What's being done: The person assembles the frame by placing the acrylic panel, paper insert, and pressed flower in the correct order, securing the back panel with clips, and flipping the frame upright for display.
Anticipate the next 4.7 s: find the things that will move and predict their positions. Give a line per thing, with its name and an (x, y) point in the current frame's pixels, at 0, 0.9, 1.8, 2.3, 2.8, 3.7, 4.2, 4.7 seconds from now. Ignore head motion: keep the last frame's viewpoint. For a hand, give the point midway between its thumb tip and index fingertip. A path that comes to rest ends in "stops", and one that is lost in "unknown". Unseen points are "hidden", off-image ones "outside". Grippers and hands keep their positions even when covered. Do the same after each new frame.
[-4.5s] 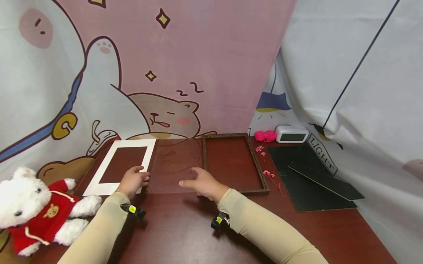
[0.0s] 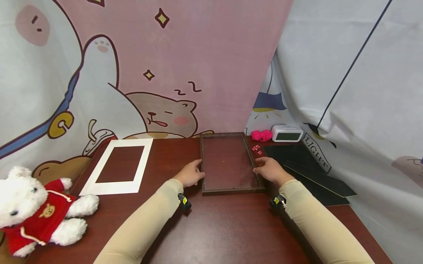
clear acrylic panel: (228, 161) (219, 165) (204, 166) stops
dark wooden picture frame: (229, 162) (219, 165) (203, 167) stops
white paper mat: (120, 164) (120, 164) (120, 164) (120, 164) (120, 164) (121, 165) (126, 161) (152, 157)
left hand: (208, 166) (197, 170) (180, 173) (178, 173) (159, 162) (142, 175) (147, 174) (171, 170)
right hand: (260, 166) (249, 170) (236, 174) (234, 175) (234, 174) (234, 174) (234, 173) (222, 162)

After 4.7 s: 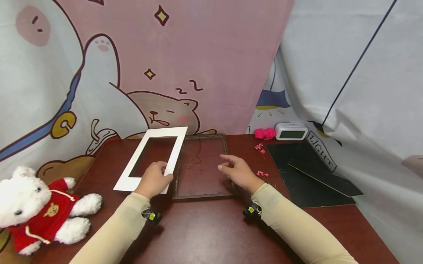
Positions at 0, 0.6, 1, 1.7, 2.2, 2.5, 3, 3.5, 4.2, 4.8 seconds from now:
white paper mat: (153, 157) (186, 160) (194, 158) (202, 162) stops
left hand: (173, 170) (208, 175) (198, 166) (180, 169) (182, 168) (183, 169) (184, 174) (182, 184) stops
right hand: (224, 162) (215, 157) (225, 154) (232, 157) (232, 159) (233, 159) (237, 160) (260, 159) (280, 185) (281, 190)

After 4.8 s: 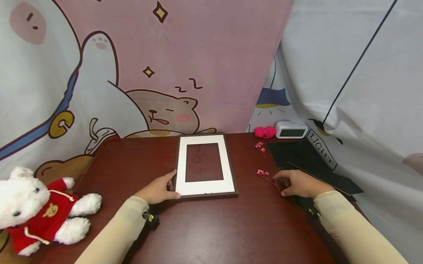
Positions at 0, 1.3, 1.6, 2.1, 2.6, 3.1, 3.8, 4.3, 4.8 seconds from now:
pink pressed flower sprig: (265, 175) (261, 169) (244, 159) (211, 153) (197, 157) stops
right hand: (281, 188) (275, 181) (257, 172) (221, 164) (206, 166) (205, 168) (222, 157) (259, 153) (269, 157)

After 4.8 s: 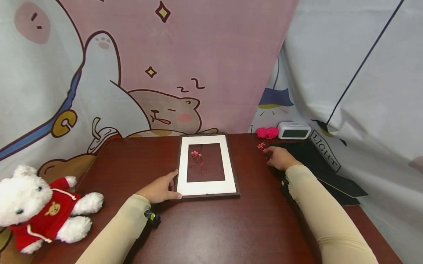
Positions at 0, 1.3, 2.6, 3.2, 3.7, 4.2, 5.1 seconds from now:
pink pressed flower sprig: (262, 147) (255, 150) (220, 151) (211, 155) stops
right hand: (272, 158) (269, 161) (230, 158) (217, 162) (222, 157) (268, 151) (324, 177)

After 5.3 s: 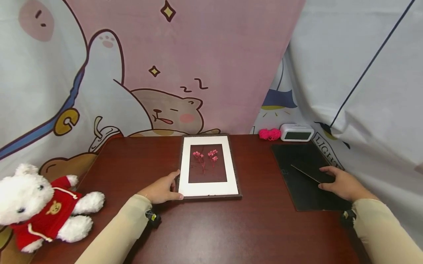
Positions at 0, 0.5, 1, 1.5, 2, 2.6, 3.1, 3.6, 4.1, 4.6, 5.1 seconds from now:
black back panel with stand: (308, 175) (281, 175) (246, 168) (222, 167) (220, 170) (220, 170) (222, 169) (218, 166) (209, 161) stops
right hand: (324, 179) (299, 176) (263, 170) (239, 167) (232, 169) (236, 164) (251, 159) (244, 155) (238, 156) (234, 157) (233, 163)

